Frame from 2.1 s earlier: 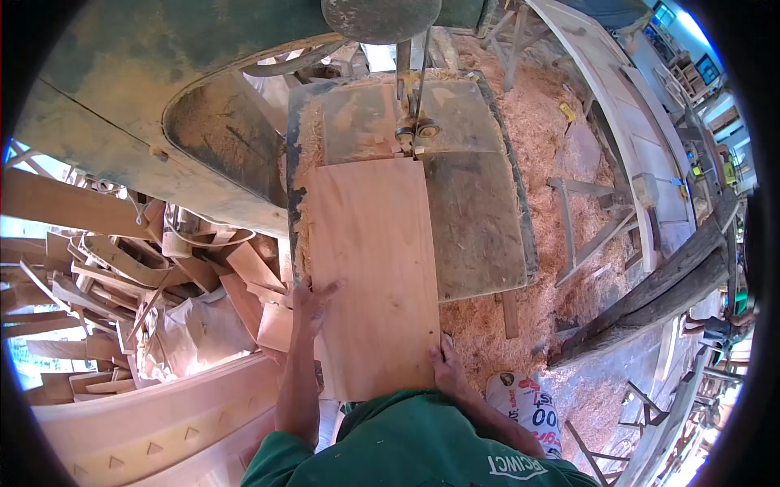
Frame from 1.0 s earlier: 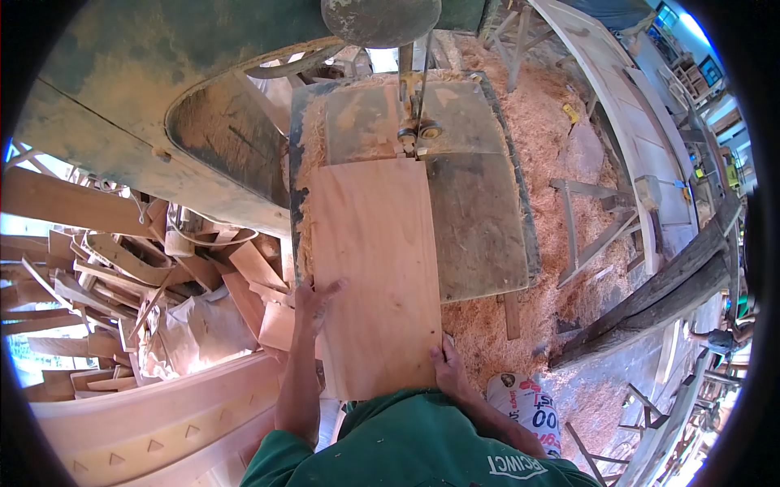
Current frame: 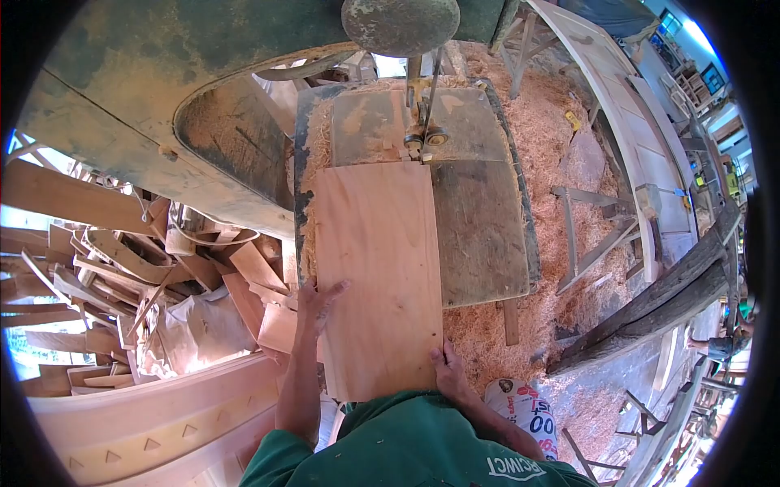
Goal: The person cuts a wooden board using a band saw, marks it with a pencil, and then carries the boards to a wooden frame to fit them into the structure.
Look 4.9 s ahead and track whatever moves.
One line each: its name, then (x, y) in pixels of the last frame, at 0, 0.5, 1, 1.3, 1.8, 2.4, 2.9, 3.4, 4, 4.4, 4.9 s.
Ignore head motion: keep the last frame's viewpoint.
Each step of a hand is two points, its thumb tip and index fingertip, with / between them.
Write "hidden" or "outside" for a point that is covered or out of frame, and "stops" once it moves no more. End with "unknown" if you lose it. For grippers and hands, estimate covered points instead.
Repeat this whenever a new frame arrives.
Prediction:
wooden board with dark-streaked end: (379, 280) (381, 289) (438, 316) (450, 329) (454, 325) (481, 301) (516, 238) (512, 221) stops
left hand: (348, 283)/(336, 278) (347, 292)/(337, 285) (399, 344)/(367, 326) (415, 381)/(408, 369) (485, 365)/(487, 326) (392, 325)/(374, 287) (432, 311)/(420, 247) (445, 287)/(422, 229) unknown
right hand: (433, 351)/(437, 333) (435, 357)/(436, 342) (484, 377)/(481, 366) (495, 377)/(489, 368) (471, 394)/(454, 404) (577, 346)/(563, 340) (574, 267)/(573, 260) (574, 254)/(574, 246) stops

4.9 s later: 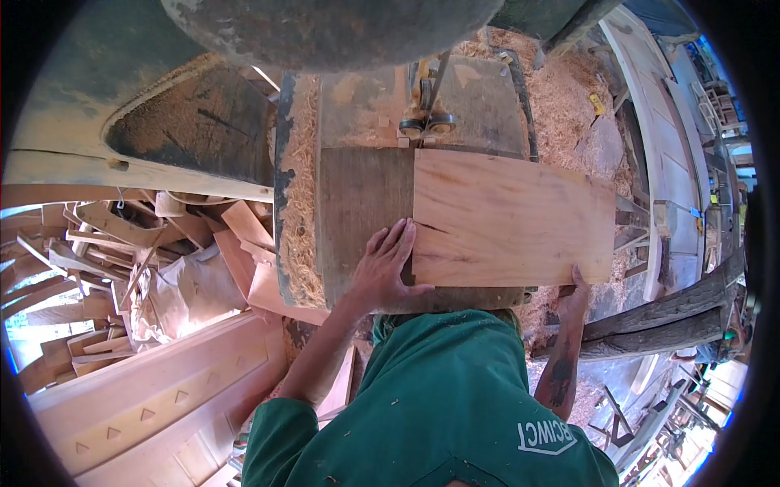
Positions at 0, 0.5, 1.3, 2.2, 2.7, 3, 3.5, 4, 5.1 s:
wooden board with dark-streaked end: (516, 222) (515, 222) (515, 219) (515, 217) (516, 216) (516, 215) (516, 215) (519, 217) (407, 292)
right hand: (577, 266)/(576, 257) (578, 266)/(577, 256) (578, 264)/(578, 254) (579, 260)/(580, 251) (579, 258)/(580, 252) (575, 261)/(582, 251) (575, 260)/(580, 251) (577, 260)/(579, 251) (453, 348)/(451, 336)

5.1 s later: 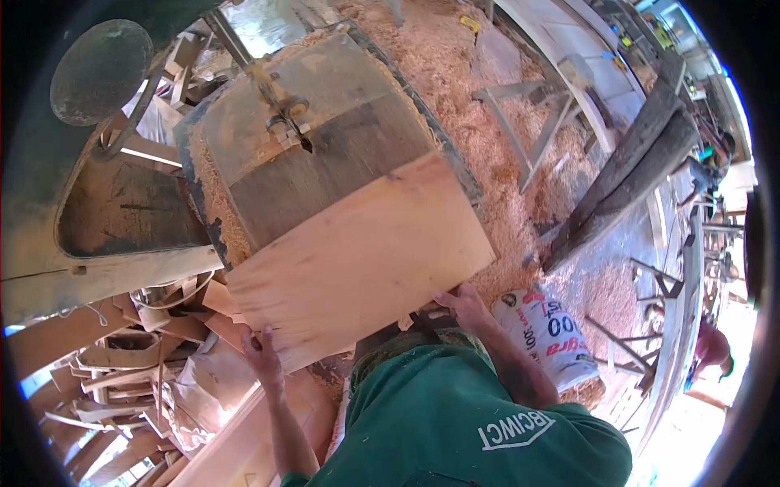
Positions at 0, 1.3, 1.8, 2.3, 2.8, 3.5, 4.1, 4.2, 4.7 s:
wooden board with dark-streaked end: (363, 265) (429, 232) (444, 237) (430, 202) (425, 153) (433, 148) (424, 145) stops
left hand: (268, 328)/(257, 321) (391, 329)/(390, 331) (345, 253)/(303, 224) (360, 291)/(315, 257) (375, 254)/(329, 219) unknown
right hand: (437, 292)/(431, 283) (533, 285)/(522, 278) (530, 270)/(530, 255) (534, 172)/(536, 170) (510, 106)/(513, 110) (505, 101)/(515, 90) stops

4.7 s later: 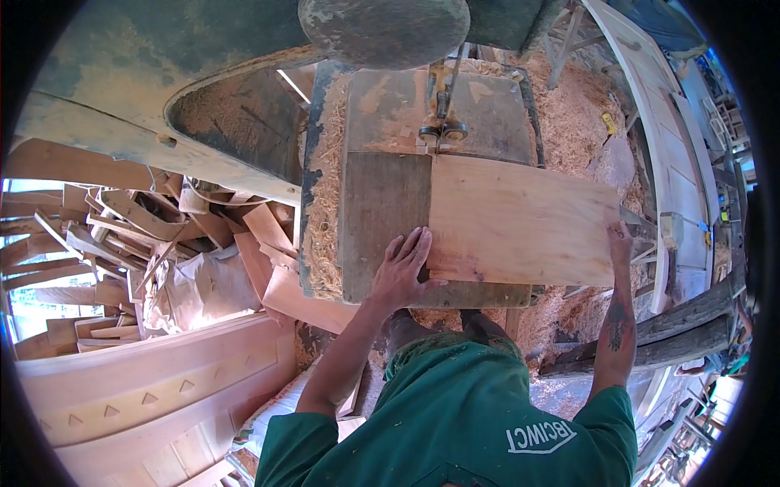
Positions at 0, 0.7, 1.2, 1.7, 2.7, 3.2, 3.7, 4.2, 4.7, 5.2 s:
wooden board with dark-streaked end: (526, 223) (526, 221) (527, 221) (528, 220) (527, 218) (528, 216) (526, 225) (477, 316) (456, 353) (471, 441)
right hand: (604, 223)/(616, 221) (605, 221)/(615, 219) (606, 220)/(614, 217) (606, 219)/(615, 217) (606, 218)/(611, 216) (606, 217)/(610, 217) (608, 238)/(610, 238) (562, 351)/(567, 345) (516, 400)/(509, 395) (487, 469)/(475, 464)

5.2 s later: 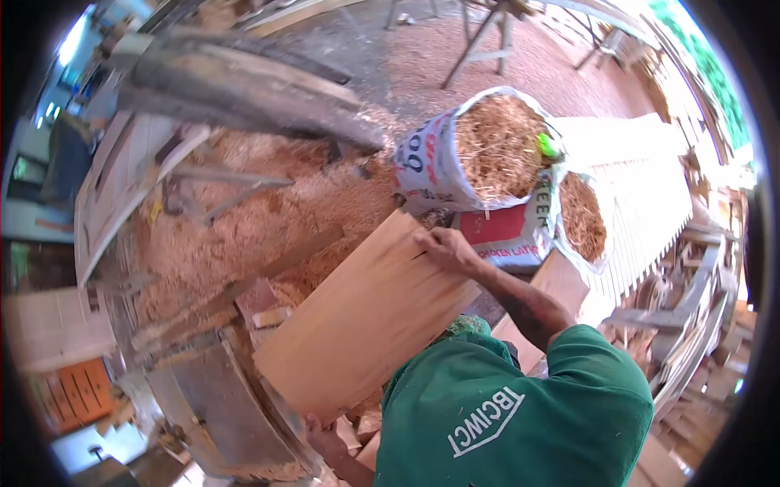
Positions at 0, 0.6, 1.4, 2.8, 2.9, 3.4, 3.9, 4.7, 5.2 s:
wooden board with dark-streaked end: (363, 317) (496, 197) (496, 140) (500, 145) (500, 145) (500, 145) (500, 145) hidden hidden
wooden board with small knots: (551, 296) (551, 296) (551, 296) (526, 319) (524, 320) (528, 324) (530, 289) (252, 432) (295, 427)
left hand: (309, 416)/(309, 408) (399, 154)/(399, 151) (349, 323)/(342, 322) (347, 358)/(345, 356) (357, 352)/(356, 353) (386, 348)/(376, 342) (342, 367)/(343, 360) (282, 459)/(282, 451) (302, 465)/(313, 462)
right hand: (418, 238)/(430, 247) (569, 248)/(554, 261) (544, 206)/(529, 215) (559, 333)/(562, 343) (557, 328)/(552, 337) (565, 332)/(551, 345) (562, 329)/(571, 327) (215, 392)/(229, 383) (303, 387)/(314, 376)

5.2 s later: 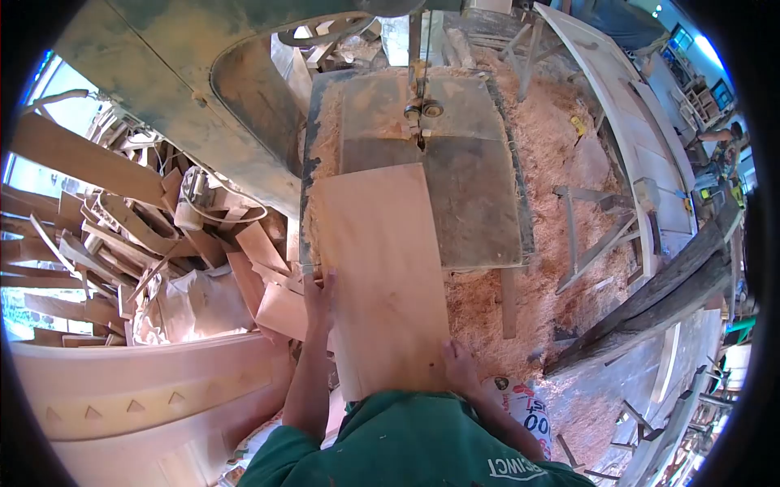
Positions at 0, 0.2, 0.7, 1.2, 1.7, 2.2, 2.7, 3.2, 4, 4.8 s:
wooden board with small knots: (384, 280) (389, 262) (381, 242) (379, 238) (380, 232) stops
left hand: (332, 272)/(326, 277) (335, 239)/(311, 234) (355, 201)/(336, 196) (356, 195)/(335, 191) (355, 191)/(338, 185) (355, 190)/(340, 184) (353, 192)/(336, 189) (354, 188)/(343, 188) stops
right hand: (448, 342)/(447, 345) (445, 332)/(439, 336) (443, 325)/(436, 340) (443, 319)/(436, 333) (440, 317)/(433, 330) stops

